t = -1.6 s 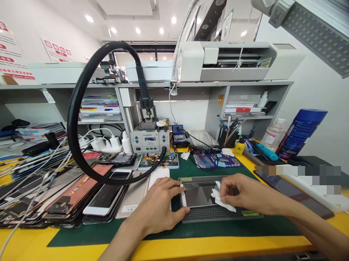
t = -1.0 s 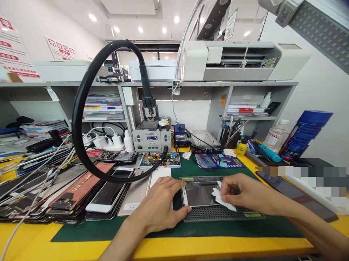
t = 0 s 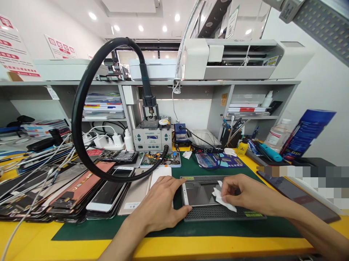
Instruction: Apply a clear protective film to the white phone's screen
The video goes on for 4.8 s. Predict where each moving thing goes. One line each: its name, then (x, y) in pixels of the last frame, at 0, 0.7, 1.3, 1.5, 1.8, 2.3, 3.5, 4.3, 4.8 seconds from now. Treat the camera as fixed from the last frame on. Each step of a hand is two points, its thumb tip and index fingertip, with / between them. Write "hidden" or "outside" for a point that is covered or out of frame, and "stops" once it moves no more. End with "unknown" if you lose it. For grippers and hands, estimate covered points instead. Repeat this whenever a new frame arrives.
white cleaning wipe: (221, 196) (222, 197) (221, 196) (221, 196) (220, 197) (224, 194) (243, 170) (248, 173) (248, 173)
left hand: (189, 207)/(187, 180) (189, 207)/(187, 180) (189, 207)/(187, 180) (189, 207)/(187, 181) (189, 207)/(188, 186) (187, 206)/(188, 190) (186, 205)/(187, 191) (185, 204)/(187, 189) (186, 197)/(191, 179)
right hand: (223, 199)/(226, 201) (222, 198)/(226, 201) (222, 198)/(226, 201) (222, 197)/(226, 201) (223, 198)/(225, 202) (233, 200)/(233, 204) (245, 172)/(240, 174) (222, 208)/(207, 182) (223, 210)/(225, 189)

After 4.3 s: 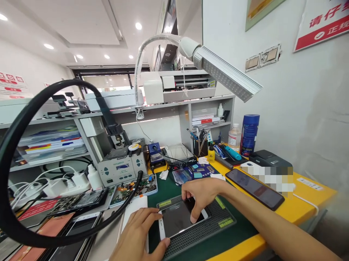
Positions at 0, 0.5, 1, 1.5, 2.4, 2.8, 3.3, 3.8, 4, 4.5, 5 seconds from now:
white phone: (183, 217) (182, 215) (184, 217) (185, 216) (172, 181) (167, 190) stops
left hand: (162, 237)/(163, 218) (162, 228)/(167, 204) (170, 218)/(165, 221) (172, 221)/(166, 219) (162, 168)/(170, 167) (164, 175)/(174, 175) stops
right hand: (196, 228)/(183, 201) (198, 229)/(198, 205) (198, 228)/(196, 206) (194, 215)/(195, 208) (174, 177)/(174, 184) (168, 187)/(170, 194) (166, 191)/(168, 198) (166, 191)/(168, 199) stops

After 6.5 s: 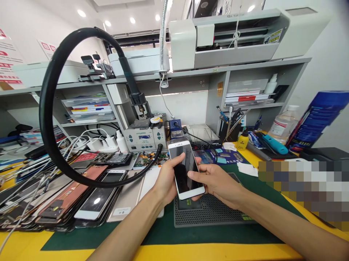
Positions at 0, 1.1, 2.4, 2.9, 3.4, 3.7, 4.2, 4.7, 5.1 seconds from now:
white phone: (186, 169) (186, 169) (180, 166) (180, 166) (179, 164) (180, 163) (180, 163) (174, 159) (169, 159)
left hand: (184, 153)/(196, 157) (184, 154)/(198, 157) (179, 151)/(193, 155) (178, 151)/(193, 155) (177, 151)/(196, 155) (180, 151)/(196, 155) (179, 152)/(196, 154) (172, 149)/(189, 150) (165, 148)/(175, 145)
right hand: (186, 171)/(188, 178) (186, 172)/(187, 178) (184, 180)/(184, 188) (184, 180)/(185, 190) (184, 179)/(183, 188) (186, 179)/(184, 188) (185, 180)/(183, 189) (184, 181)/(183, 190) (188, 172)/(185, 173)

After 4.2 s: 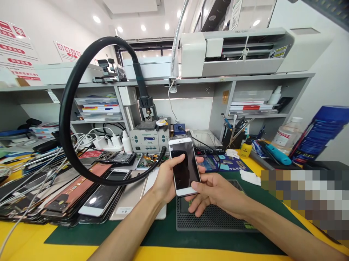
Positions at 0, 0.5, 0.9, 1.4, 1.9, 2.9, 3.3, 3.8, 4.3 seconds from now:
white phone: (185, 166) (179, 162) (173, 161) (176, 168) (177, 168) (180, 169) (180, 170) stops
left hand: (184, 155)/(201, 159) (177, 152)/(193, 154) (170, 151)/(180, 148) (171, 154)/(182, 155) (166, 155)/(181, 154) (168, 152)/(184, 155) (170, 150)/(184, 157) (172, 151)/(184, 158) (173, 151)/(182, 160)
right hand: (190, 183)/(187, 192) (189, 184)/(187, 193) (192, 176)/(189, 177) (196, 174)/(193, 168) (196, 175)/(194, 166) (188, 193)/(189, 167) (190, 190)/(190, 168) (189, 190)/(190, 166) (192, 188)/(187, 172)

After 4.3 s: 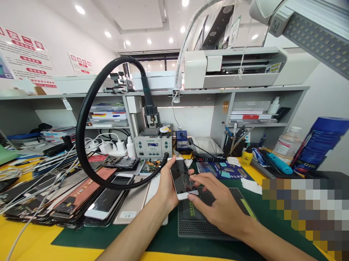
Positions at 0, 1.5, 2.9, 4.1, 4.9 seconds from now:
white phone: (183, 178) (178, 175) (179, 175) (191, 178) (203, 207)
left hand: (176, 157)/(184, 166) (167, 157)/(183, 161) (168, 157)/(184, 163) (173, 158)/(185, 163) (192, 175)/(179, 199)
right hand: (193, 194)/(189, 178) (227, 146)/(227, 147) unknown

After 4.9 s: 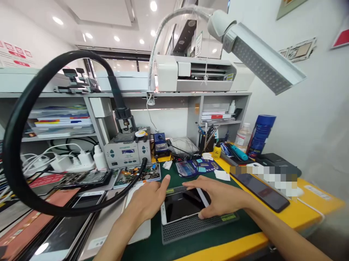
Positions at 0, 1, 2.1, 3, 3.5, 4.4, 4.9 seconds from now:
white cleaning wipe: (222, 175) (190, 182) (181, 191) (194, 192) (201, 201) (168, 216) (167, 216)
left hand: (172, 177)/(161, 205) (177, 187)/(177, 187) (182, 185)/(176, 197) (170, 175)/(170, 180) stops
right hand: (202, 222)/(182, 184) (196, 177)/(196, 180) (180, 192)/(181, 194) (203, 193)/(195, 196) (215, 211)/(202, 207) (180, 233)/(169, 225) (181, 224)/(172, 223)

